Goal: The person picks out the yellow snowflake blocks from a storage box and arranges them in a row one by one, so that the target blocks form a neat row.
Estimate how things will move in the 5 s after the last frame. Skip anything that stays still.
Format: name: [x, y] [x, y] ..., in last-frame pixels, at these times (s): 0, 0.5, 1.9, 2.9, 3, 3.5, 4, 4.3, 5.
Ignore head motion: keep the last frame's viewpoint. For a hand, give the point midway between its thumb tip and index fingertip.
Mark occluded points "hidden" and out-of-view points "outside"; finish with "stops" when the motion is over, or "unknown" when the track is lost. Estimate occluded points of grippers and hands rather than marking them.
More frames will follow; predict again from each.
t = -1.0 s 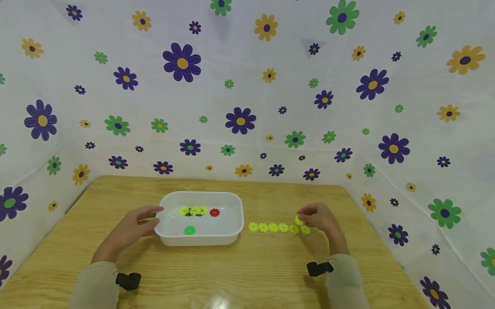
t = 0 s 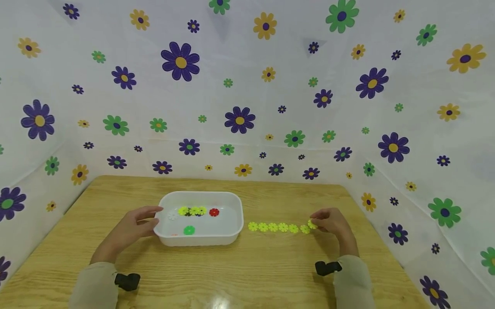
right hand: [311, 218] [313, 219] [315, 222] [314, 220] [313, 219] [296, 211] [263, 203] [241, 201] [209, 204]

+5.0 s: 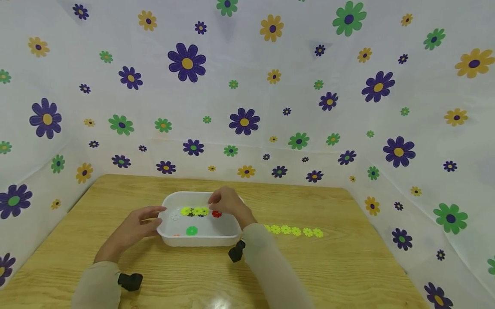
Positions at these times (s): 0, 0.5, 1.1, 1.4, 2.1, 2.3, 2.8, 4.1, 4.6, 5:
yellow snowflake block: [205, 211] [205, 211] [204, 213] [203, 216] [213, 210] [219, 209] [239, 210] [287, 217] [303, 219] [311, 222]
right hand: [212, 204] [204, 207] [208, 210] [209, 211] [218, 206] [224, 205] [242, 205] [288, 211] [303, 214] [311, 217]

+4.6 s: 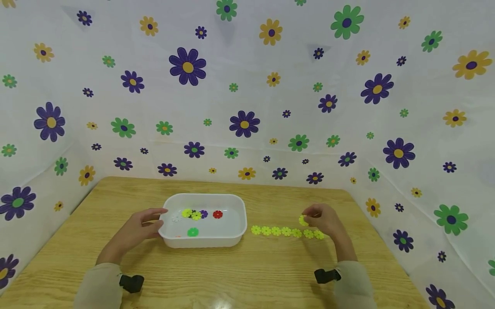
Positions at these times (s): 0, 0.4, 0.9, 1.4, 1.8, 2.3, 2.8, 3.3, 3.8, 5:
yellow snowflake block: [303, 221] [311, 224] [319, 226] [326, 228] [328, 232] stops
right hand: [303, 215] [311, 218] [319, 221] [326, 222] [328, 225] [330, 228] [330, 229] [329, 229] [329, 229] [319, 219]

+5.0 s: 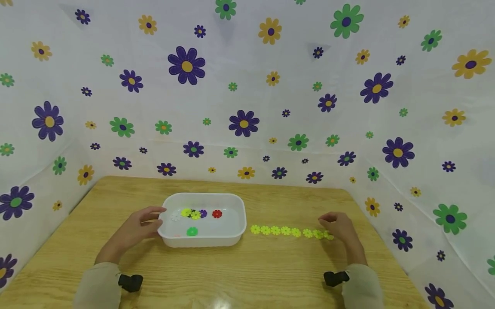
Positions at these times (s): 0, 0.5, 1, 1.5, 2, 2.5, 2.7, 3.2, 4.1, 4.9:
yellow snowflake block: [195, 215] [195, 215] [195, 215] [195, 215] [195, 215] [195, 215] [195, 215] [194, 214] [197, 213] [217, 209]
right hand: [319, 219] [292, 210] [261, 202] [235, 203] [212, 208] [202, 211] [200, 211] [197, 211] [201, 211] [219, 205]

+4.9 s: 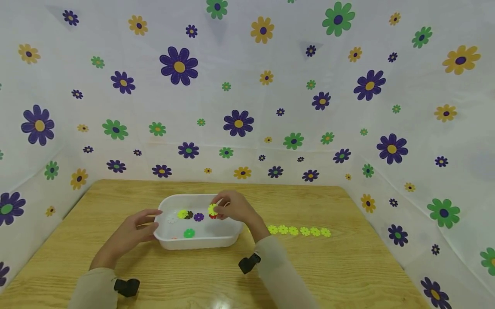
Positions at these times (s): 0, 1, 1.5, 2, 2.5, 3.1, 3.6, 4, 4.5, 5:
yellow snowflake block: [213, 209] [245, 211] [263, 211] [280, 214] [296, 218] [315, 222] [330, 226] [335, 228] [336, 230] [336, 232]
right hand: [215, 206] [247, 206] [264, 207] [280, 209] [295, 213] [315, 217] [330, 220] [335, 222] [337, 225] [337, 227]

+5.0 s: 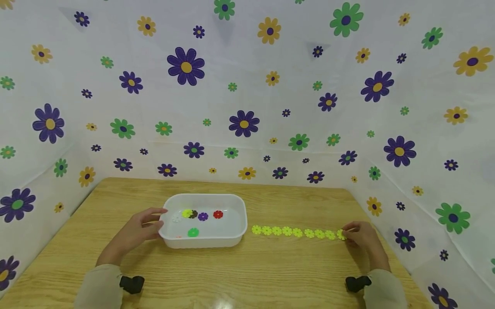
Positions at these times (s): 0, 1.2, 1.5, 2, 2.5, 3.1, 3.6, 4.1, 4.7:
right hand: [342, 230] [341, 231] [333, 220] [296, 207] [257, 198] [223, 203] [201, 208] [193, 209] [193, 213]

